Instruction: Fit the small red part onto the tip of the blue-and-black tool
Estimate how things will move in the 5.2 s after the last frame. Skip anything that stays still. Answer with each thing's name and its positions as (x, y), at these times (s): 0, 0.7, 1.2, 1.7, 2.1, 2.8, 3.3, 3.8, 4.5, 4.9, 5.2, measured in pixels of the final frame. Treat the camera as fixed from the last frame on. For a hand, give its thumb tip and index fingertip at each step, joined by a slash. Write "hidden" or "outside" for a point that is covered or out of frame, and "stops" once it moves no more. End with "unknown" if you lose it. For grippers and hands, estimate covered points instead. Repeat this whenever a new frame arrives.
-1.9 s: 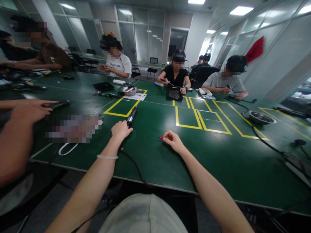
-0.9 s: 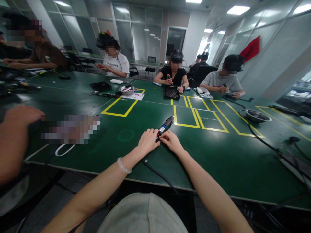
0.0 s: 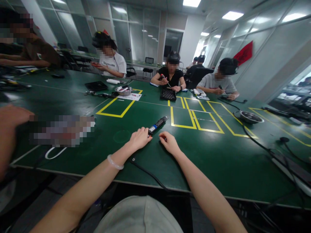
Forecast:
blue-and-black corded electric screwdriver: (154, 128) (122, 119) (122, 119) (122, 119) (122, 119) (121, 119) (135, 123) (158, 130) stops
small red part: hidden hidden (116, 123) (157, 137) stops
left hand: (152, 137)/(148, 133) (122, 126)/(117, 122) (120, 125)/(117, 124) (157, 138)/(157, 138) (158, 143)/(158, 142) (121, 128)/(115, 126) (137, 133)/(130, 130) (157, 142)/(151, 137) (157, 142)/(152, 132) (157, 143)/(154, 133) (158, 142)/(154, 135)

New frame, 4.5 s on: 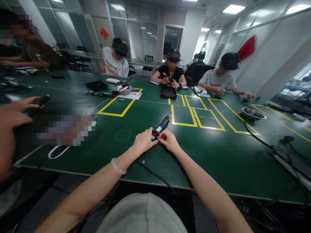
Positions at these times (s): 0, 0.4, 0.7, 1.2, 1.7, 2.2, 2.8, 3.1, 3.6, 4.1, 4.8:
blue-and-black corded electric screwdriver: (159, 129) (159, 129) (159, 129) (159, 128) (132, 121) (122, 119) (123, 118) (123, 118) (123, 118) (123, 119) (157, 127)
small red part: (157, 138) (157, 138) (157, 137) (156, 136) (128, 128) (119, 126) (147, 133) (157, 136) stops
left hand: (158, 140)/(153, 131) (158, 142)/(154, 132) (159, 141)/(154, 133) (159, 138)/(152, 132) (135, 130)/(127, 124) (124, 126)/(118, 120) (149, 131)/(148, 131) (159, 139)/(157, 139) (135, 126)/(132, 117) (126, 128)/(118, 127) (158, 139)/(152, 135)

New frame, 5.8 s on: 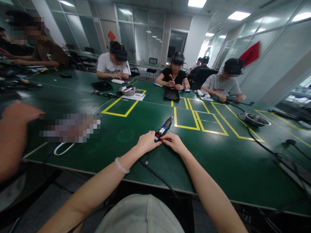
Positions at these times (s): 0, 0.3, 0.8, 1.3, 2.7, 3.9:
blue-and-black corded electric screwdriver: (162, 130) (163, 130) (163, 130) (159, 128) (125, 118) (124, 119)
small red part: (160, 139) (160, 139) (160, 138) (155, 136) (150, 130) (160, 139)
left hand: (161, 142)/(155, 137) (161, 142)/(156, 137) (162, 140)/(158, 130) (158, 138)/(151, 133) (150, 131)/(150, 130) (124, 128)/(116, 125)

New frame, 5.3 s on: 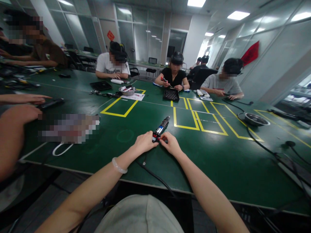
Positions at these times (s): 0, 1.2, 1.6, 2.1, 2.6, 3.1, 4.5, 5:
blue-and-black corded electric screwdriver: (160, 129) (146, 126) (126, 118) (125, 118) (126, 118) (126, 118) (140, 123) (159, 131)
small red part: (159, 138) hidden hidden (120, 124) (148, 133) (158, 141) (159, 138) (157, 138)
left hand: (158, 143)/(153, 137) (146, 134)/(140, 129) (127, 126)/(121, 120) (124, 127)/(121, 123) (149, 130)/(150, 129) (160, 145)/(164, 133) (141, 131)/(133, 130) (159, 141)/(152, 138)

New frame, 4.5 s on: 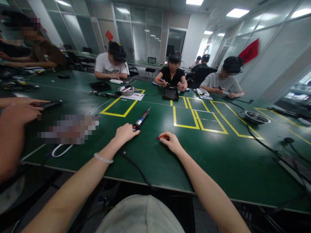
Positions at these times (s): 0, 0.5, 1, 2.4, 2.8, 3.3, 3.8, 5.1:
blue-and-black corded electric screwdriver: (139, 122) (158, 130) (159, 131) (126, 119) (124, 119) (125, 118) (125, 118) hidden
small red part: (158, 138) (157, 138) (157, 139) hidden hidden (121, 124) (162, 137) (159, 137)
left hand: (140, 131)/(132, 130) (159, 141)/(152, 137) (159, 143)/(152, 137) (125, 124)/(116, 126) (123, 125)/(116, 121) (124, 124)/(122, 123) (161, 137)/(161, 136) unknown

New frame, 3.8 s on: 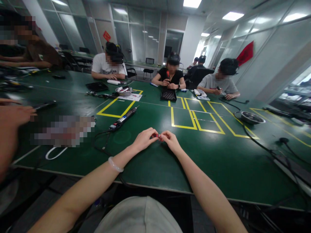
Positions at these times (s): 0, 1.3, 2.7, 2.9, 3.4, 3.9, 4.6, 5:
blue-and-black corded electric screwdriver: (123, 119) hidden (155, 130) (155, 130) (155, 130) (154, 130) (127, 119) (121, 114)
right hand: (160, 136)/(161, 137) (158, 140)/(160, 138) (158, 141)/(157, 140) (157, 142)/(156, 141) (157, 140)/(154, 140) (160, 139)/(156, 138) stops

